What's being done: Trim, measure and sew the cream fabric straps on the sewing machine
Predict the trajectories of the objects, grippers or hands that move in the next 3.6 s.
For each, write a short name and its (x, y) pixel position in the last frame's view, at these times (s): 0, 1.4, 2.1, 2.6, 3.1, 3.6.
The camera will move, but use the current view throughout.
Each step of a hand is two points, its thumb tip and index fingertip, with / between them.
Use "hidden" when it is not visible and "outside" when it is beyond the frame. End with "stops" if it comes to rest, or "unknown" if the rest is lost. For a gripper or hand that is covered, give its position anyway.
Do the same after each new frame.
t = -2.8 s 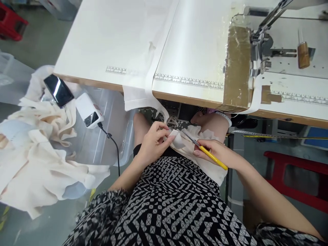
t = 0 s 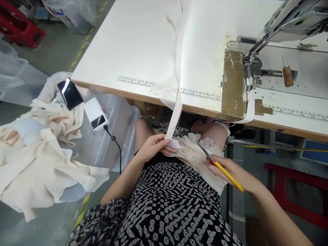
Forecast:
yellow and red scissors: (215, 163) (188, 147) (221, 152) (200, 151) (194, 150) (193, 149)
cream fabric strap: (194, 153) (194, 162) hidden hidden hidden hidden
cream fabric strap: (177, 58) (178, 59) (130, 75) (128, 83) (131, 85) (133, 84)
left hand: (173, 140)/(170, 143) (166, 140)/(166, 145) (149, 135)/(147, 134) (173, 140)/(170, 143) (176, 138)/(173, 141) (176, 137)/(172, 141)
right hand: (205, 168)/(212, 169) (178, 147)/(193, 149) (208, 154)/(218, 159) (191, 157)/(203, 159) (185, 154)/(197, 155) (183, 151)/(197, 153)

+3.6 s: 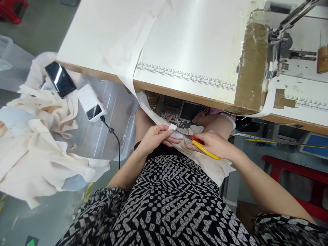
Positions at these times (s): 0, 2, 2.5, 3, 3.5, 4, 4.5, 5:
yellow and red scissors: (196, 142) hidden hidden (212, 158) (193, 146) (193, 146) (189, 145) (211, 155)
cream fabric strap: (131, 68) hidden (227, 159) (196, 150) (197, 160) (197, 161) (198, 162) hidden
cream fabric strap: hidden hidden (189, 9) (191, 49) (194, 58) (192, 61) (193, 54) (187, 46)

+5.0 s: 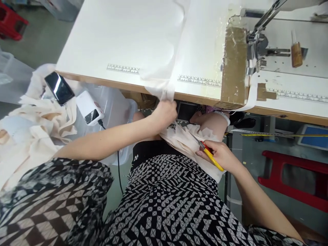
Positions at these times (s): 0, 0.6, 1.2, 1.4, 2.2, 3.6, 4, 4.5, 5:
yellow and red scissors: (208, 152) (201, 142) (196, 143) (194, 143) (196, 138) hidden (192, 140) (191, 140) (186, 139)
cream fabric strap: (176, 51) (145, 62) (147, 70) (146, 70) (150, 63) (190, 147) (191, 151) (194, 154) (194, 154)
cream fabric strap: hidden hidden hidden hidden hidden (187, 43) (186, 49) (186, 54) (186, 52)
left hand: (169, 114)/(171, 118) (181, 130)/(177, 133) (176, 129)/(173, 135) (177, 130)/(173, 136) (186, 126)/(183, 130) (171, 129)/(169, 132) (170, 131)/(167, 135) stops
right hand: (194, 152)/(208, 154) (191, 147)/(201, 150) (185, 145)/(199, 147) (184, 145)/(200, 147) (185, 134)/(190, 139) unknown

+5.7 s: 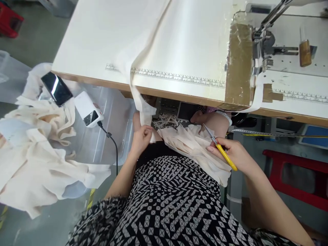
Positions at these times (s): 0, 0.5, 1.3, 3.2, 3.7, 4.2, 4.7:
yellow and red scissors: (219, 146) (200, 144) (195, 142) (227, 160) (190, 144) stops
cream fabric strap: (134, 68) (129, 70) (129, 74) (195, 146) (194, 156) (195, 157) (196, 158)
cream fabric strap: hidden hidden hidden (174, 54) (177, 57) (177, 60) (177, 51)
left hand: (151, 130)/(150, 129) (176, 131)/(172, 135) (177, 130)/(171, 135) (174, 139)/(172, 141) (169, 137)/(168, 140) (168, 138)/(168, 141) (163, 133)/(162, 130)
right hand: (206, 149)/(216, 153) (190, 149)/(202, 150) (184, 145)/(200, 145) (221, 168)/(224, 167) (180, 150)/(195, 147) (181, 147)/(199, 146) (182, 144)/(198, 145)

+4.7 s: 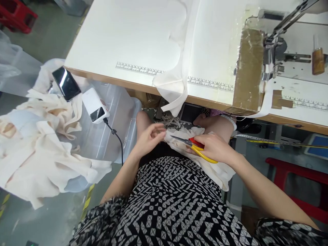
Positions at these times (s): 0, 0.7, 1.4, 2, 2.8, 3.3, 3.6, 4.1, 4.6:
yellow and red scissors: (194, 146) (222, 151) (202, 147) (199, 146) (221, 150) (209, 148) (204, 147) (197, 146) (195, 145)
cream fabric strap: (187, 51) (146, 71) (155, 73) (155, 74) (156, 100) (223, 162) (211, 159) (201, 159) (200, 161)
cream fabric strap: hidden hidden hidden hidden hidden (199, 19) (195, 50) (192, 58) (192, 62)
left hand: (167, 133)/(165, 130) (158, 135)/(158, 134) (183, 135)/(179, 140) (180, 134)/(176, 140) unknown
right hand: (185, 145)/(201, 148) (210, 153)/(218, 157) (192, 152)/(203, 152) (189, 148)/(205, 151) (202, 142)/(207, 149) unknown

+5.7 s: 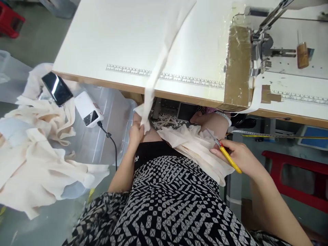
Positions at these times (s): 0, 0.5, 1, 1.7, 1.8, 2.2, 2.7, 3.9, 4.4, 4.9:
yellow and red scissors: (222, 149) (205, 149) (197, 145) (195, 145) (194, 145) (196, 137) (237, 161) (241, 167) (222, 161) (209, 158)
cream fabric strap: (152, 67) (137, 69) (137, 71) (137, 73) (136, 72) (135, 71) (143, 88) (157, 96) (237, 165) (195, 150)
cream fabric strap: hidden hidden hidden hidden hidden hidden hidden outside (193, 36) (189, 61)
right hand: (208, 149)/(222, 154) (194, 155)/(206, 156) (188, 150)/(200, 151) (185, 146)/(202, 149) (184, 146)/(200, 148) (182, 141)/(192, 144) (216, 152)/(215, 156) (222, 156)/(217, 158) unknown

